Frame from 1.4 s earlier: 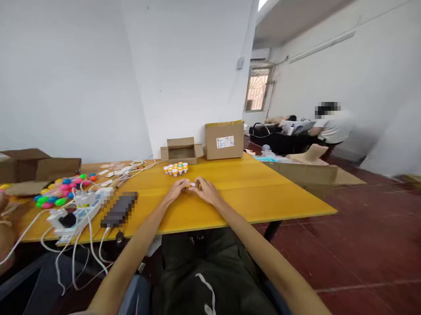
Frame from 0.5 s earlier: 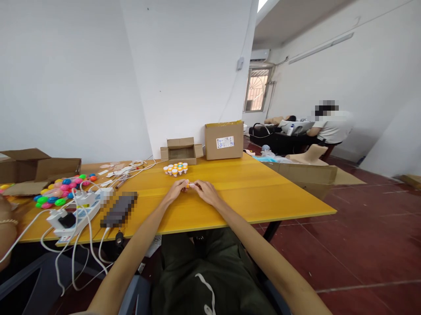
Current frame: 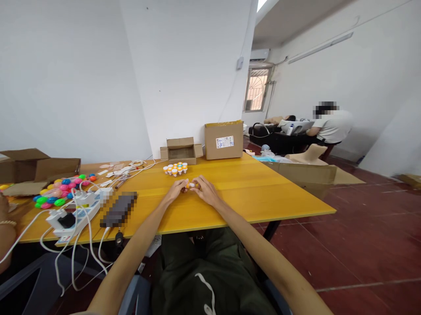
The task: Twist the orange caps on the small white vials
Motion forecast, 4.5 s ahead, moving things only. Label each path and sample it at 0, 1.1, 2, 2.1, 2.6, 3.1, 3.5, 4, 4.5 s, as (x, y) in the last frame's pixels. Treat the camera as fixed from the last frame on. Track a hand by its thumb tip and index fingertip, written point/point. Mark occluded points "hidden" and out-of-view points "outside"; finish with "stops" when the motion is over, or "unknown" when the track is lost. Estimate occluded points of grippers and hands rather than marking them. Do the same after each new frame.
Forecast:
left hand: (190, 179)/(186, 190) (190, 179)/(186, 189) (193, 187)/(192, 184) (193, 187)/(192, 184) (192, 187)/(192, 185) (194, 191)/(190, 184) (194, 191)/(191, 183) (192, 184)/(191, 182) (186, 177)/(187, 182)
right hand: (191, 189)/(190, 185) (191, 188)/(191, 186) (193, 186)/(187, 177) (181, 193)/(176, 182) (173, 193)/(169, 185) (188, 186)/(188, 187) (190, 189)/(189, 184) (190, 186)/(190, 181) (191, 183)/(190, 179)

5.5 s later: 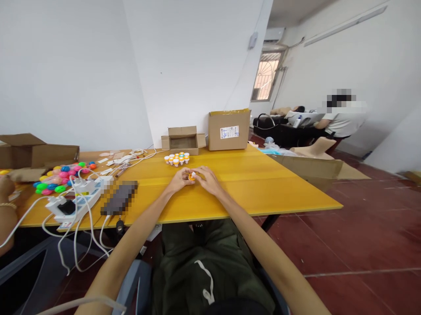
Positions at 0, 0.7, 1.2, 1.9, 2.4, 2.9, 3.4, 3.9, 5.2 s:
right hand: (192, 176)/(187, 172) (193, 177)/(187, 176) (194, 171)/(192, 173) (192, 174)/(193, 172) (191, 171)/(193, 177) (192, 173)/(192, 175) (192, 173)/(193, 174) stops

